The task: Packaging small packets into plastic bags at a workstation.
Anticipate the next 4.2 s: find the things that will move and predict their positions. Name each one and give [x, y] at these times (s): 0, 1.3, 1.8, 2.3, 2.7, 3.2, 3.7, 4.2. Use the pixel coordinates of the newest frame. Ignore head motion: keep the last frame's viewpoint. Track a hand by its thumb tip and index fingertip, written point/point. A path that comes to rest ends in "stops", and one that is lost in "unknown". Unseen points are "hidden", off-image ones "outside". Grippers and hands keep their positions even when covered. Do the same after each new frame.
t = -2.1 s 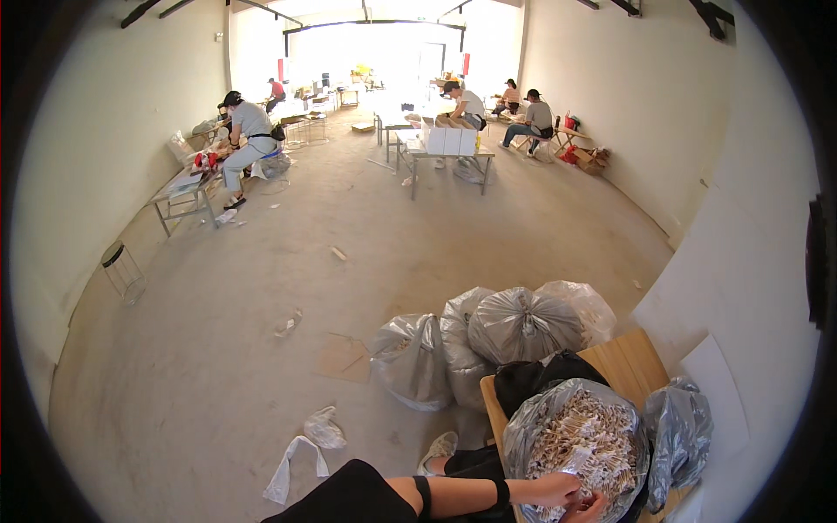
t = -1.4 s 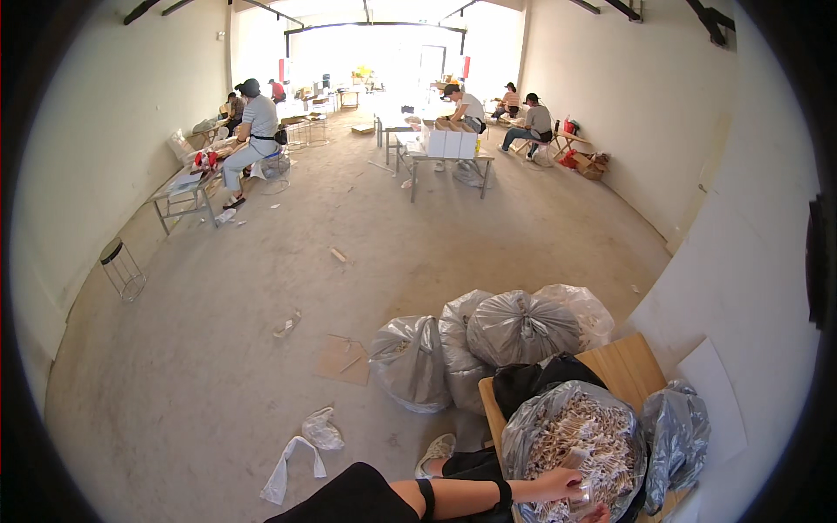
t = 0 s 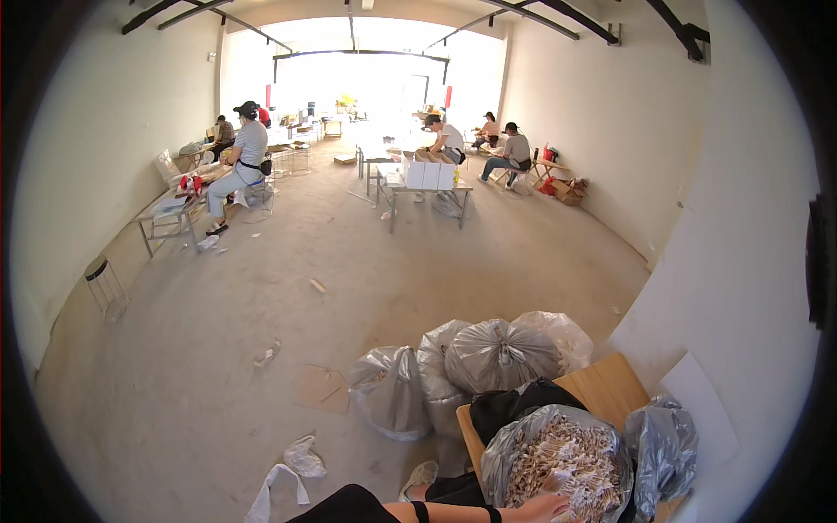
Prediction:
small clear zip bag: hidden [541, 481] [536, 483] [541, 483] [544, 488] [547, 491] [540, 493] outside
small yellow label card: hidden [575, 512] [570, 513] [567, 511] [559, 514] outside outside outside
left hand: [568, 502]/[569, 506] [531, 467]/[525, 469] [530, 467]/[522, 473] [536, 475]/[526, 482] [536, 476]/[530, 480] [535, 479]/[529, 484] [540, 475]/[533, 480] [548, 504]/[538, 510]
right hand: [575, 519]/[585, 517] [579, 515]/[584, 520] [564, 517]/[566, 520] [556, 513]/[566, 516] [552, 514]/[561, 516] outside outside outside

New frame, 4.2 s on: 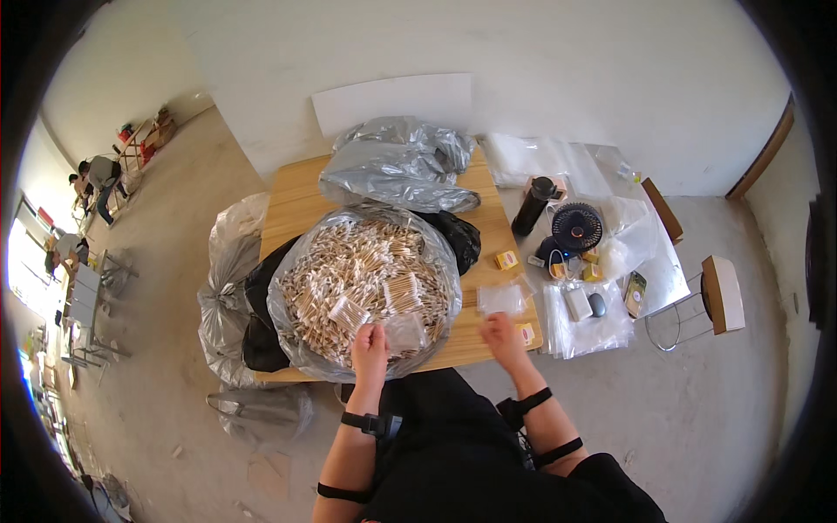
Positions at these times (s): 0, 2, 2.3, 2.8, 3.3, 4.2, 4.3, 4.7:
small clear zip bag: [347, 314] [382, 338] [387, 338] [392, 336] [386, 331] [384, 336] [391, 334] [391, 328]
bundle of cotton swabs: [347, 314] hidden hidden hidden [385, 332] [386, 335] [393, 331] [402, 320]
left hand: [377, 326]/[382, 337] [379, 335]/[385, 341] [387, 338]/[383, 345] [394, 343]/[383, 338] [381, 334]/[372, 331] [364, 323]/[365, 331] stops
right hand: [481, 332]/[491, 320] [397, 346]/[390, 335] [401, 342]/[395, 326] [409, 334]/[406, 324] [408, 316]/[403, 307] [407, 309]/[407, 315] [408, 308]/[409, 315] [410, 297]/[416, 307]

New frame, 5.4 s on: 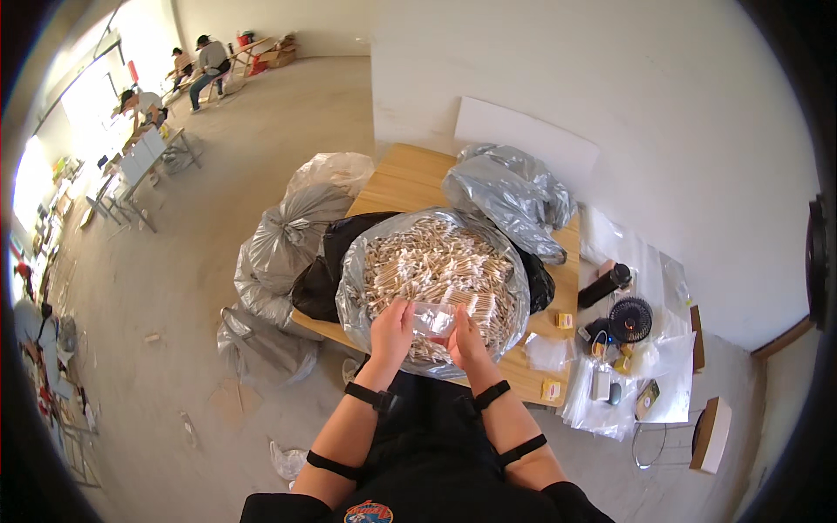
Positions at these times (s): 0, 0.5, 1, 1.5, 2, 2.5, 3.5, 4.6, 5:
small clear zip bag: [433, 320] [411, 316] [428, 327] [437, 338] [460, 349] hidden hidden hidden hidden
small yellow label card: hidden [500, 343] [546, 390] [547, 386] hidden hidden hidden hidden hidden
left hand: [405, 304]/[401, 310] [387, 304]/[385, 313] [405, 308]/[403, 322] [420, 318]/[418, 329] [456, 338]/[455, 337] [447, 329]/[452, 303] [458, 319]/[459, 295] [342, 356]/[341, 350] [244, 492]/[239, 493]
right hand: [460, 305]/[445, 309] [503, 351]/[504, 344] [553, 396]/[549, 391] [547, 391]/[548, 386] [538, 359]/[550, 348] [532, 361]/[544, 345] [462, 384]/[464, 381] [541, 308]/[544, 308] [513, 277]/[517, 274]

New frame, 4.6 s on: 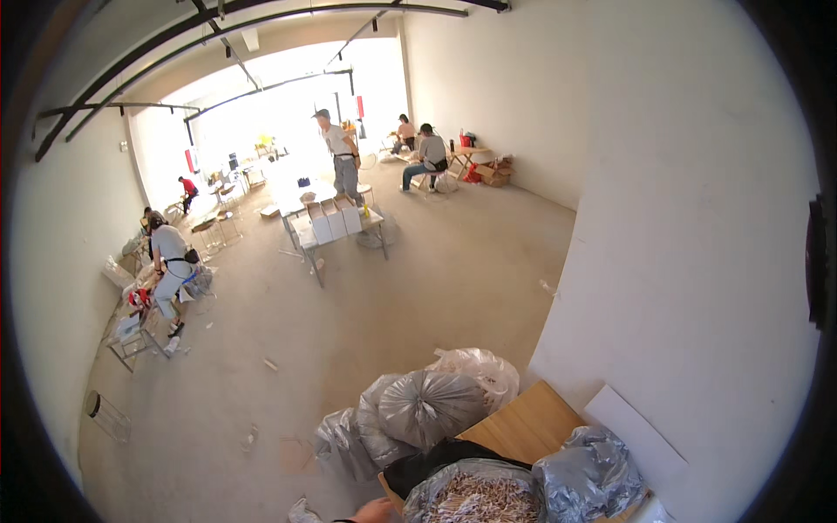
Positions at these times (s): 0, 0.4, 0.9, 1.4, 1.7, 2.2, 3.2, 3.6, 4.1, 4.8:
large grey plastic bag: [588, 476] [588, 476] [590, 467] [534, 459] [343, 471] [192, 430] [112, 424] [119, 446] [125, 444] [107, 457]
left hand: [391, 518]/[394, 512] outside outside outside [218, 498]/[220, 497] [185, 503]/[187, 503] [125, 487]/[129, 486] [107, 481]/[113, 480] [86, 436]/[89, 437] [72, 383]/[76, 386]
right hand: outside outside [628, 475]/[637, 471] [557, 455]/[561, 439] [287, 408]/[291, 392] [177, 418]/[168, 412] [108, 455]/[111, 459] [157, 437]/[155, 428] [169, 438]/[178, 437] [139, 410]/[147, 412]

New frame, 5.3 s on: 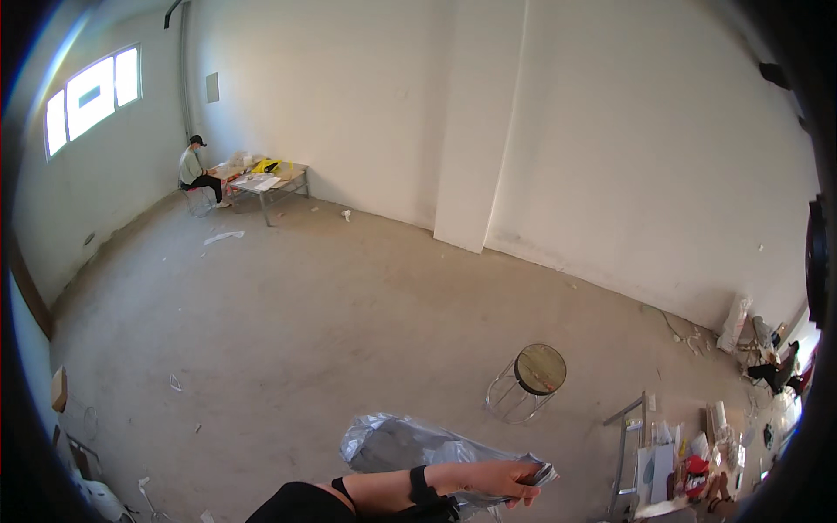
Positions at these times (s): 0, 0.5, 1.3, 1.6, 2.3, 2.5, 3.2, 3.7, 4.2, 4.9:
large grey plastic bag: [418, 447] [575, 389] [630, 355] [645, 333] [690, 307] [691, 311] [714, 345] [732, 346] [732, 355] [734, 362]
large pack of cotton swab packets: [721, 419] [721, 419] [721, 419] [721, 419] [721, 419] [721, 419] [721, 419] [720, 420] [726, 411] [725, 369]
left hand: [541, 492]/[551, 487] [595, 394]/[598, 394] [669, 286]/[664, 288] [647, 272]/[643, 271] [681, 273]/[679, 268] [686, 279]/[687, 274] [704, 307]/[700, 308] [728, 318]/[727, 321] [733, 341]/[729, 344] [734, 350]/[731, 353]
right hand: outside [573, 455]/[567, 458] [629, 445]/[626, 449] [669, 402]/[671, 401] [709, 359]/[709, 361] [709, 357]/[710, 360] [706, 392]/[705, 397] [710, 417]/[706, 432] [719, 413]/[712, 427] [719, 375]/[714, 381]

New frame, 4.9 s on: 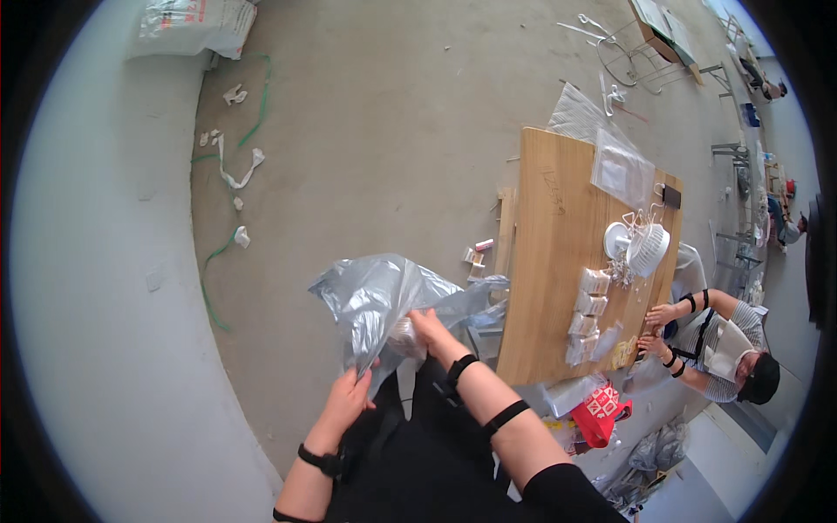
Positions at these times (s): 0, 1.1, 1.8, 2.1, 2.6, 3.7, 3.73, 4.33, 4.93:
large grey plastic bag: [386, 303] [320, 275] [349, 264] [383, 237] [454, 228] [476, 265] [479, 261] [513, 269] [473, 277]
small stack of cotton swab packets: [475, 263] [472, 265] [456, 267] [390, 279] hidden hidden hidden hidden hidden
small stack of cotton swab packets: [578, 353] [578, 353] [578, 353] [578, 353] [578, 353] [569, 346] [571, 348] [464, 311] hidden
left hand: [369, 371]/[375, 370] [258, 356]/[257, 357] [265, 334]/[282, 323] [322, 305]/[328, 294] [340, 306]/[361, 293] [409, 312]/[411, 321] [412, 312]/[415, 321] [461, 341]/[466, 361] [403, 348]/[411, 363]
right hand: [406, 311]/[409, 306] [463, 257]/[486, 272] [454, 269]/[465, 259] [407, 283]/[403, 258] [391, 261]/[403, 251] [568, 340]/[565, 341] [571, 344]/[568, 343] [459, 313]/[460, 288] [576, 324]/[583, 336]

